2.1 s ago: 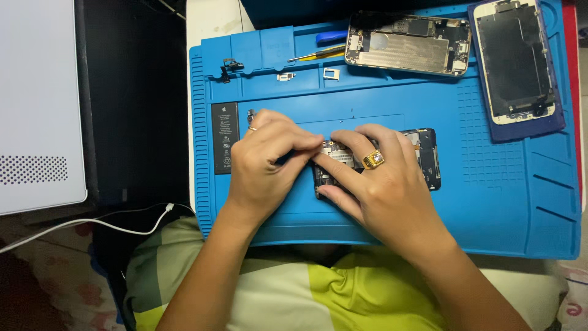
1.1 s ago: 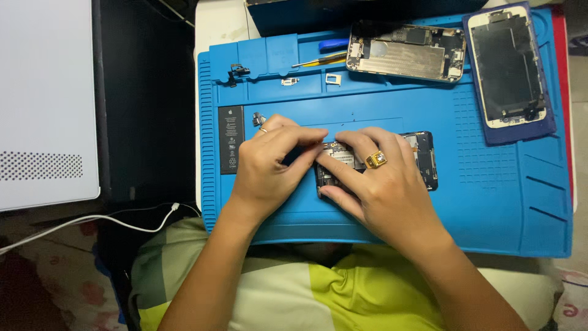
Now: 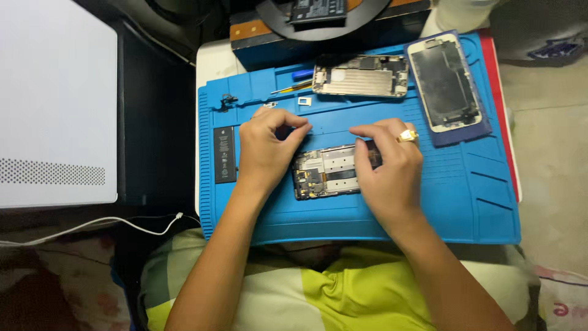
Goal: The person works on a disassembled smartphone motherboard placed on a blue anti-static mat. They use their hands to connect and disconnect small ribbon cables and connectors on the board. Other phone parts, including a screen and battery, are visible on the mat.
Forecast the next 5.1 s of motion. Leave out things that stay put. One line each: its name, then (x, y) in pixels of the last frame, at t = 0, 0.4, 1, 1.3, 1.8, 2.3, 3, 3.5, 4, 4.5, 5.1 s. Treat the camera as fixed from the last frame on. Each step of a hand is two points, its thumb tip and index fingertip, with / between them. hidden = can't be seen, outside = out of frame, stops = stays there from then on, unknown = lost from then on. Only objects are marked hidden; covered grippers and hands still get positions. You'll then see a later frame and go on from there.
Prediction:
small precision screwdriver: (283, 132) (284, 135) (260, 175) (261, 175) (264, 176) (266, 175) (277, 162) (280, 164) (277, 159) stops
left hand: (309, 129)/(306, 126) (308, 133)/(304, 130) (292, 167)/(284, 164) (293, 167)/(285, 164) (296, 170)/(290, 168) (296, 170)/(290, 169) (300, 151)/(296, 154) (301, 150)/(299, 154) (304, 150)/(300, 152) (308, 151)/(304, 151) (302, 150)/(305, 149)
right hand: (361, 144)/(352, 137) (355, 145)/(347, 140) (306, 183)/(304, 169) (305, 179)/(304, 169) (307, 177)/(308, 178) (308, 174)/(308, 177) (307, 179)/(315, 161) (307, 178)/(317, 162) (305, 178)/(314, 157) stops

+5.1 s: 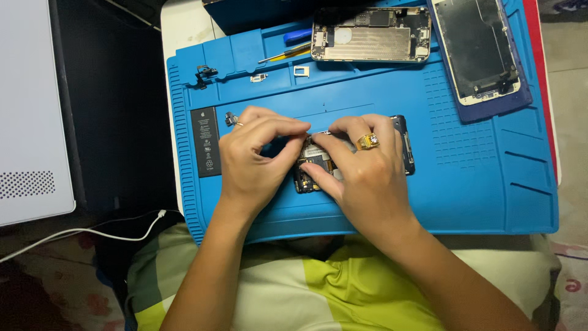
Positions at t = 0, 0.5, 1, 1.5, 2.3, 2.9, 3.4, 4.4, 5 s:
small precision screwdriver: (274, 147) (275, 147) (275, 147) (273, 148) (273, 148) (271, 147) hidden hidden (271, 162)
left hand: (302, 134)/(306, 134) (304, 136)/(309, 133) (313, 138)/(310, 137) (312, 137)/(308, 139) (311, 137)/(307, 138) (308, 138)/(307, 131) (311, 147)/(307, 140) (301, 132)/(301, 137) (300, 134)/(315, 133)
right hand: (306, 168)/(318, 141) (306, 168)/(318, 141) (305, 168)/(318, 142) (306, 167)/(317, 143) (305, 169)/(316, 144) (306, 167)/(317, 141) (310, 152)/(313, 154) (338, 145)/(340, 138) (309, 147)/(312, 138)

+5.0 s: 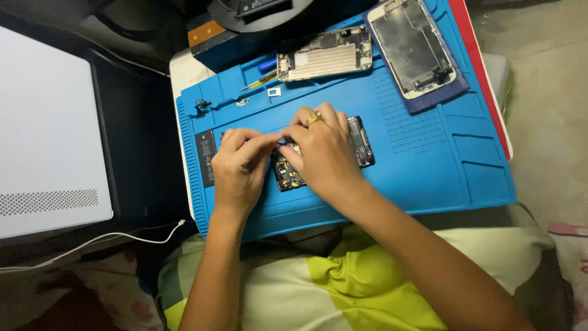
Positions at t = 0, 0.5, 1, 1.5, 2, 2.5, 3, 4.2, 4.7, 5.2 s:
small precision screwdriver: (248, 166) (257, 171) (252, 161) (251, 153) (251, 152) (290, 119) (284, 119) (285, 112) (266, 147) (244, 168)
left hand: (270, 142)/(280, 140) (280, 150)/(283, 147) (276, 143)/(277, 146) (279, 139)/(273, 145) (276, 139)/(274, 145) (289, 117)/(286, 118) (284, 116)/(281, 117) (279, 110)/(281, 111) (260, 146)/(261, 146) (269, 156)/(270, 156)
right hand: (285, 152)/(286, 144) (289, 153)/(288, 149) (286, 150)/(285, 149) (287, 150)/(287, 152) (299, 142)/(291, 123) (332, 103)/(325, 92) (315, 120)/(304, 113) (307, 126)/(305, 114) (283, 161)/(283, 147) (279, 161)/(281, 155)

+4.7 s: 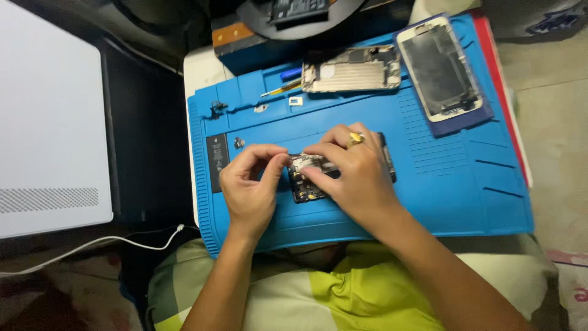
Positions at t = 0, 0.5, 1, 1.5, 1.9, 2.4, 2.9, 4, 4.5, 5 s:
small precision screwdriver: (292, 156) (266, 177) (268, 176) (268, 177) (270, 180) hidden hidden hidden hidden hidden
left hand: (286, 155)/(287, 155) (295, 166)/(295, 166) (296, 167)/(295, 167) (294, 166)/(294, 168) (296, 170)/(294, 171) (316, 183)/(312, 186) (295, 169)/(291, 174) (295, 191)/(291, 192) (297, 191)/(291, 192) (298, 195)/(294, 195)
right hand: (305, 172)/(308, 158) (302, 172)/(305, 166) (307, 168)/(306, 168) (308, 167)/(307, 168) (328, 162)/(324, 146) (337, 154)/(331, 143) stops

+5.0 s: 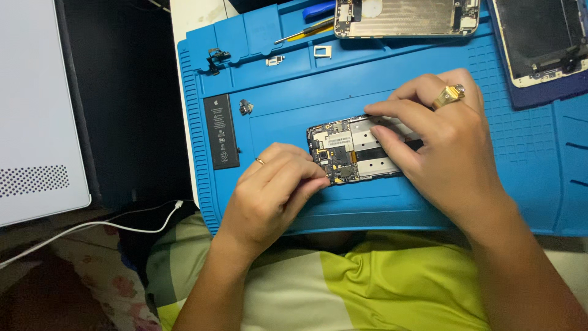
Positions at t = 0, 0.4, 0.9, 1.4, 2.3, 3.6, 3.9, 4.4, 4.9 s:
small precision screwdriver: hidden hidden hidden hidden hidden (299, 114) (337, 94) (330, 114) (270, 153)
left hand: (327, 184)/(320, 182) (330, 189)/(322, 184) (332, 187)/(321, 184) (324, 182)/(317, 178) (282, 133)/(277, 139) (300, 111)/(293, 117) (339, 85)/(331, 96) (324, 110)/(322, 121) (305, 137)/(303, 147)
right hand: (376, 126)/(370, 115) (376, 125)/(370, 114) (377, 123)/(371, 114) (377, 123)/(371, 114) (367, 133)/(361, 123) (360, 105)/(360, 105) (373, 100)/(368, 95) (351, 126)/(347, 105) (316, 145)/(322, 144)

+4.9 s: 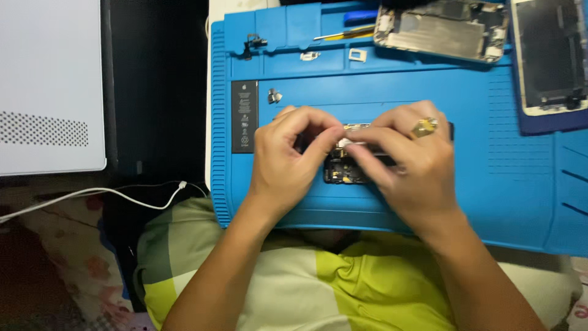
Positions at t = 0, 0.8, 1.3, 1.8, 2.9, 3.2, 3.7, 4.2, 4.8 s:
small precision screwdriver: (303, 143) (314, 149) (311, 150) (313, 152) hidden hidden hidden hidden hidden
left hand: (341, 132)/(336, 141) (351, 139)/(345, 147) (352, 139)/(347, 148) (354, 141)/(348, 148) (357, 160)/(349, 160) (336, 173)/(326, 174) (340, 172)/(329, 175) (343, 172)/(328, 176) (344, 173)/(330, 176)
right hand: (346, 142)/(352, 141) (350, 140)/(366, 153) (351, 144)/(369, 153) (344, 152)/(358, 137) (406, 123)/(400, 122) (403, 123)/(396, 121) stops

